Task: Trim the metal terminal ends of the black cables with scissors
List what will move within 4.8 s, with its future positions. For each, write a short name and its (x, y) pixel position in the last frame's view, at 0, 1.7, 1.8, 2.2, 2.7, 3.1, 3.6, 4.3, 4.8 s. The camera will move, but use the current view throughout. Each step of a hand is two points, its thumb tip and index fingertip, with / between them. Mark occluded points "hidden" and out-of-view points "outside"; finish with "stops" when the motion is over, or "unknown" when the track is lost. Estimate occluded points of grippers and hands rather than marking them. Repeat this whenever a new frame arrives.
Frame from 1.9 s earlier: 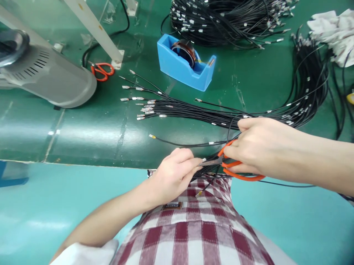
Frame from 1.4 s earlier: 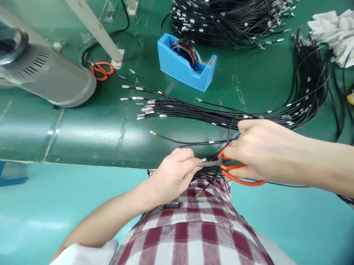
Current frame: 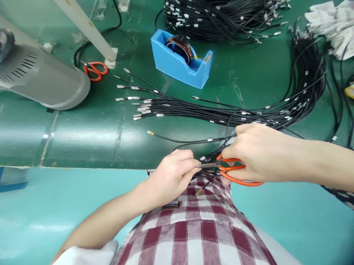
orange-handled scissors: (227, 167) (255, 91) (253, 91) (252, 92) (251, 94) (248, 95) stops
black cable with metal terminal: (202, 166) (182, 142) (180, 140) (167, 135) (167, 134) (168, 135) stops
left hand: (198, 166)/(202, 171) (177, 141)/(177, 144) (176, 139)/(173, 145) (166, 134)/(174, 140) (164, 133)/(176, 134) (166, 135)/(174, 143) (166, 135)/(172, 145) stops
right hand: (227, 164)/(242, 167) (257, 89)/(260, 96) (255, 89)/(258, 96) (253, 91)/(253, 94) (246, 89)/(247, 91) (213, 54)/(211, 57) (199, 54)/(201, 56) (209, 62)/(214, 65) (210, 65)/(214, 67)

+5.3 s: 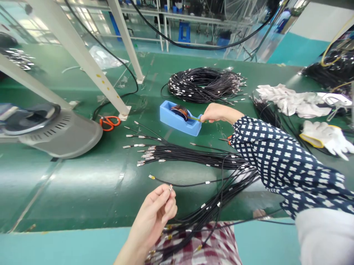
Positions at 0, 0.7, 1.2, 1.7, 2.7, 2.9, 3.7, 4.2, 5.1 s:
black cable with metal terminal: (170, 188) (172, 186) (168, 199) (168, 203) (160, 201) (159, 199) (178, 198) (178, 195) (182, 199)
piece of amber tape: hidden hidden (201, 136) (186, 202) (179, 194) (178, 192) (173, 187) (184, 184) (185, 178)
left hand: (171, 187)/(172, 197) (173, 186)/(175, 195) (171, 202)/(174, 211) (184, 199)/(182, 193) (177, 193)/(173, 195) (175, 193)/(170, 196) (182, 204)/(185, 200) (185, 203)/(184, 206) (188, 205)/(189, 205)
right hand: (201, 123)/(209, 120) (199, 122)/(201, 122) (198, 138)/(198, 136) (190, 195)/(186, 203) (186, 178)/(179, 179) (178, 195)/(175, 185) (174, 189)/(174, 188) (180, 197)/(183, 185) (182, 191)/(184, 178)

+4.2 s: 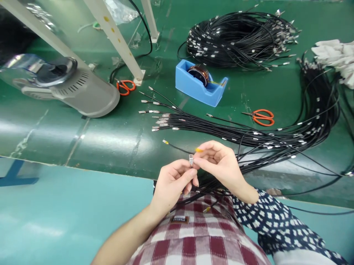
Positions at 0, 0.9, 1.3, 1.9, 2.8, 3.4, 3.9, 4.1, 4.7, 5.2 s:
black cable with metal terminal: (191, 160) (195, 164) (197, 171) (197, 176) (196, 168) (190, 158) (191, 159) (188, 159) (195, 159) (195, 160)
piece of amber tape: (199, 150) (200, 144) (197, 148) (196, 152) (201, 146) (202, 143) (200, 144) (206, 138) (197, 162) (195, 162)
left hand: (198, 168)/(197, 170) (201, 170)/(201, 171) (199, 169)/(201, 176) (199, 168)/(199, 175) (191, 159)/(192, 164) (193, 163)/(189, 166) (195, 163)/(190, 168) (192, 164)/(190, 166) (198, 169)/(195, 156) (198, 170)/(195, 156)
right hand: (194, 160)/(197, 152) (197, 156)/(199, 144) (198, 163)/(196, 149) (198, 167)/(196, 153) (198, 157)/(200, 148) (195, 158)/(201, 144) (195, 158)/(199, 144) (202, 150)/(203, 140) (197, 163)/(200, 166) (196, 161)/(200, 166)

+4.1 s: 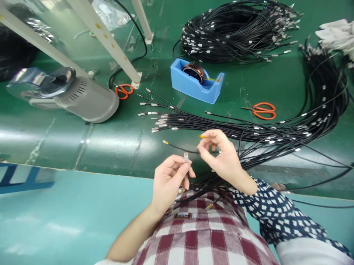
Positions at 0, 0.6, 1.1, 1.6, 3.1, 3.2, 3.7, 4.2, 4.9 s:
piece of amber tape: (204, 136) (195, 160) (193, 160) (192, 159) (192, 156) (192, 156) (193, 156) (193, 155) (188, 153)
left hand: (190, 163)/(189, 165) (197, 167)/(193, 154) (196, 168)/(193, 155) (194, 163)/(193, 155) (195, 159)/(190, 153) (195, 161)/(190, 158) (194, 159)/(195, 163) (195, 158)/(195, 166) (192, 157)/(191, 159)
right hand: (200, 149)/(200, 139) (195, 161)/(198, 165) (194, 160)/(199, 164) (193, 160)/(197, 164) (195, 155)/(196, 161) (195, 156)/(196, 162) (193, 155)/(196, 160) (192, 155)/(197, 158) (197, 150)/(200, 148)

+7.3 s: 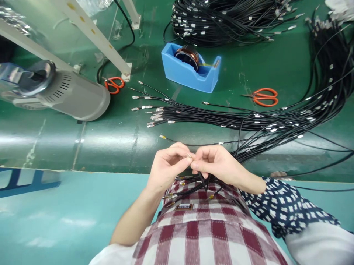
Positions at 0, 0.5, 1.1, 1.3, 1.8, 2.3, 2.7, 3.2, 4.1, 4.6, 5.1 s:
orange-handled scissors: (262, 96) (262, 96) (262, 96) (262, 96) (262, 96) (262, 96) (262, 96) (262, 96) (261, 97) (270, 91) (281, 156)
black cable with metal terminal: (192, 158) (191, 155) (188, 153) (187, 155) (185, 154) (165, 148) hidden hidden hidden hidden hidden
piece of amber tape: (191, 156) (189, 154) (186, 150) (185, 153) (184, 151) (161, 144) hidden hidden hidden hidden hidden
black cable with yellow-taped tip: (192, 145) (192, 145) (192, 145) (192, 145) (192, 145) (188, 145) (204, 135) hidden hidden hidden hidden
black cable with metal terminal: hidden hidden hidden hidden hidden hidden hidden (173, 125) (197, 135) (223, 142) (230, 146)
left hand: (193, 159)/(192, 158) (191, 150)/(187, 156) (185, 151)/(192, 150) (189, 154)/(190, 159) (185, 152)/(191, 149) (167, 148)/(164, 138) (182, 169)/(182, 174) (177, 132)/(177, 128) (202, 138)/(204, 140) (225, 147)/(214, 152) (224, 146)/(226, 152)
right hand: (188, 169)/(196, 169) (183, 166)/(191, 162) (187, 166)/(192, 172) (185, 171)/(193, 174) (182, 168)/(191, 171) (204, 149)/(203, 152) (207, 134)/(205, 135) (203, 128)/(207, 129) (263, 92)/(263, 90) (272, 89)/(269, 87) (289, 147)/(269, 168)

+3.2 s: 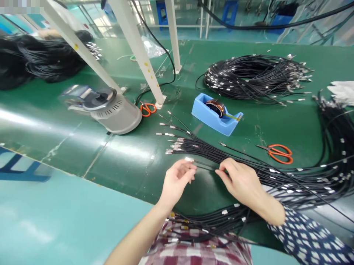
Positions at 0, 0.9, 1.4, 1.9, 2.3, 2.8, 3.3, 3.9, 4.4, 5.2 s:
orange-handled scissors: (277, 153) (274, 152) (283, 150) (302, 232) (293, 232) (289, 240) (289, 242) (285, 234) (286, 238) (285, 213)
black cable with metal terminal: (191, 160) (214, 180) (241, 197) (246, 202) (251, 214) (251, 220) (251, 224) (252, 223) (249, 222) (239, 197)
left hand: (195, 169)/(194, 164) (220, 186)/(220, 186) (243, 204)/(230, 205) (240, 200)/(241, 207) (244, 212)/(242, 217) (243, 218)/(244, 220) (243, 221)/(245, 224) (243, 220)/(247, 223) (243, 220)/(244, 224) (233, 199)/(234, 203)
right hand: (218, 170)/(221, 172) (276, 148)/(275, 145) (285, 149)/(282, 145) (312, 226)/(289, 243) (288, 244)/(286, 230) (279, 230)/(309, 248) (281, 234)/(308, 250) (274, 240)/(306, 247) (274, 238)/(303, 249) (267, 210)/(274, 213)

